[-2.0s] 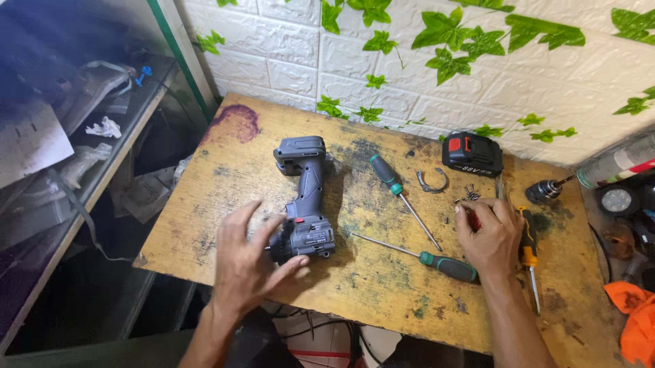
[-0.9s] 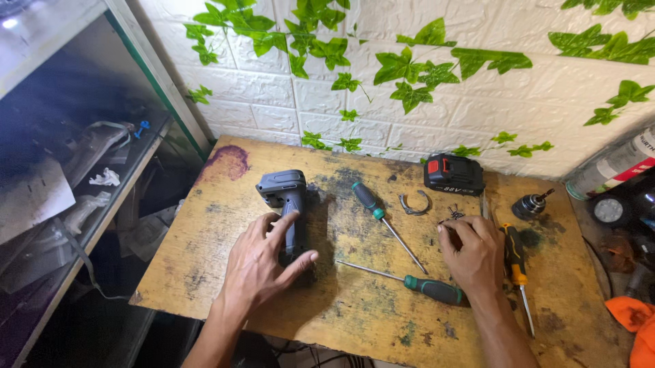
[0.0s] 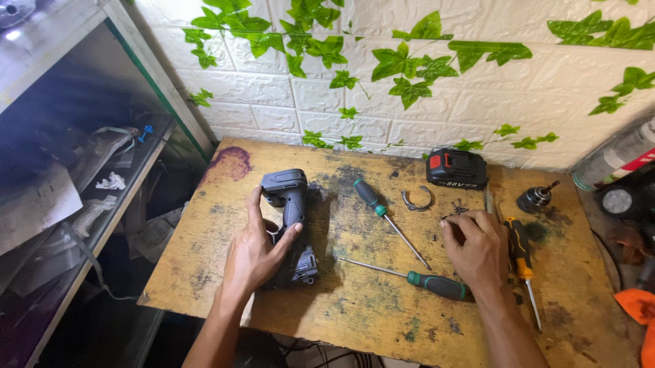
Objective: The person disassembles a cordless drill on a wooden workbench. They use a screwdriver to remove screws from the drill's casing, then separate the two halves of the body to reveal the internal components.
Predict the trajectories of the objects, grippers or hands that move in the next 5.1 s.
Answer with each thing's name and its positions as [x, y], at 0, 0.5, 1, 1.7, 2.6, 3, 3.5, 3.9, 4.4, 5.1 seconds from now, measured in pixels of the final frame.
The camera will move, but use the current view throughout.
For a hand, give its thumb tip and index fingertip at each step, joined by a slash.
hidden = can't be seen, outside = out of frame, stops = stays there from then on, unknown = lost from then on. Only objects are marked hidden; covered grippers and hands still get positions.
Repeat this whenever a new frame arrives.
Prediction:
gray cordless drill: [293, 223] [294, 224] [292, 231] [291, 228] [295, 225] [299, 221] [299, 216] [306, 216] [294, 224] [283, 227]
left hand: [297, 227]/[258, 188] [311, 307]/[295, 212] [286, 298]/[269, 258] [281, 289]/[275, 263] [305, 293]/[301, 258] [313, 290]/[316, 247] [308, 294]/[323, 248] [317, 292]/[325, 272] [291, 294]/[265, 239] [268, 285]/[256, 240]
right hand: [446, 223]/[449, 223] [446, 225]/[450, 224] [446, 226]/[449, 225] [446, 225]/[447, 222] [446, 224]/[448, 220] [447, 225]/[451, 224] [449, 221]/[454, 223] [454, 219]/[459, 218] [461, 242]/[478, 224] [473, 220]/[478, 210]

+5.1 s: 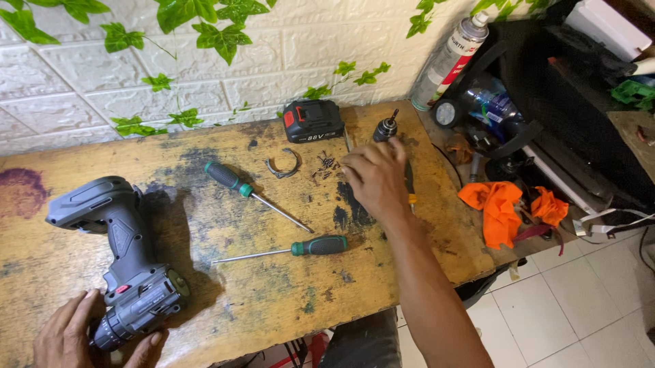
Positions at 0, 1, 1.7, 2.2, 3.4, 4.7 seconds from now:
left hand: [135, 334]/[92, 290] [145, 322]/[95, 287] [147, 321]/[96, 287] [150, 323]/[96, 286] [156, 327]/[96, 287] [155, 328]/[97, 287]
right hand: [342, 172]/[343, 161] [338, 161]/[317, 157] [331, 157]/[323, 157] [353, 152]/[345, 155] [351, 179]/[334, 174] [343, 175]/[335, 170]

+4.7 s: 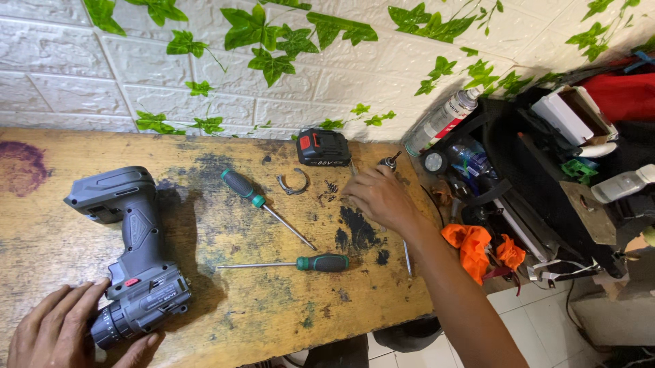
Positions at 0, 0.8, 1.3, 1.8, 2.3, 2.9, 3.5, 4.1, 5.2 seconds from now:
right hand: [349, 200]/[343, 194] [338, 195]/[330, 187] [339, 194]/[332, 189] [343, 193]/[331, 187] [341, 195]/[333, 191] [344, 201]/[341, 193] [338, 195]/[334, 189] [329, 189]/[319, 183] [336, 202]/[326, 197]

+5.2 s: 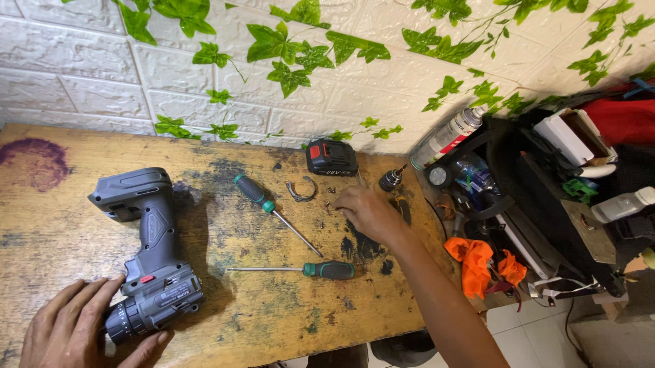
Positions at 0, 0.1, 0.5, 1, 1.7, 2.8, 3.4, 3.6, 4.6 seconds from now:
left hand: [164, 326]/[118, 277] [163, 329]/[118, 277] [163, 333]/[117, 279] [159, 338]/[120, 276] [161, 337]/[116, 276] [158, 341]/[122, 318] [165, 350]/[160, 331] [185, 344]/[194, 316] [190, 298]/[147, 249]
right hand: [344, 211]/[334, 206] [343, 210]/[333, 206] [336, 201]/[332, 201] [342, 205]/[330, 199] [333, 210]/[330, 198] [322, 212]/[318, 200] [323, 214]/[323, 202] [324, 214]/[323, 201] [336, 210]/[335, 196]

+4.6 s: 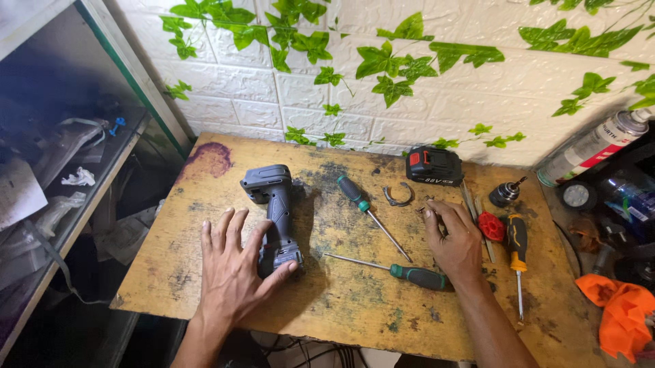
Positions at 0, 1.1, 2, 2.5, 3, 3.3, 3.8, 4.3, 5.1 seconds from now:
left hand: [294, 266]/[270, 223] [275, 212]/[250, 183] [302, 209]/[291, 169] stops
right hand: [429, 215]/[429, 201] [447, 209]/[444, 200] [493, 212]/[490, 198] [515, 208]/[511, 199] [519, 209]/[515, 200] [523, 212]/[521, 201] [488, 216]/[492, 208] [453, 216]/[450, 208] [438, 209]/[437, 204]

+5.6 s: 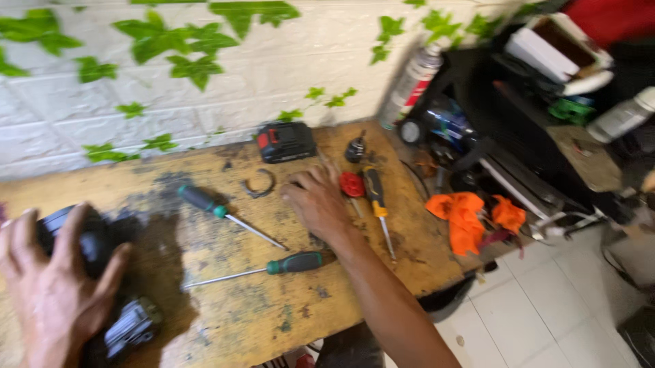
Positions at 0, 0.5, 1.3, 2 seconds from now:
round red plastic part: [351, 184] [351, 184] [360, 171] [338, 169]
green and gray screwdriver: [273, 267] [265, 276] [238, 274] [238, 274]
right hand: [284, 198]/[281, 195] [272, 284]/[271, 267] [365, 173]/[366, 168] [346, 167]/[342, 166]

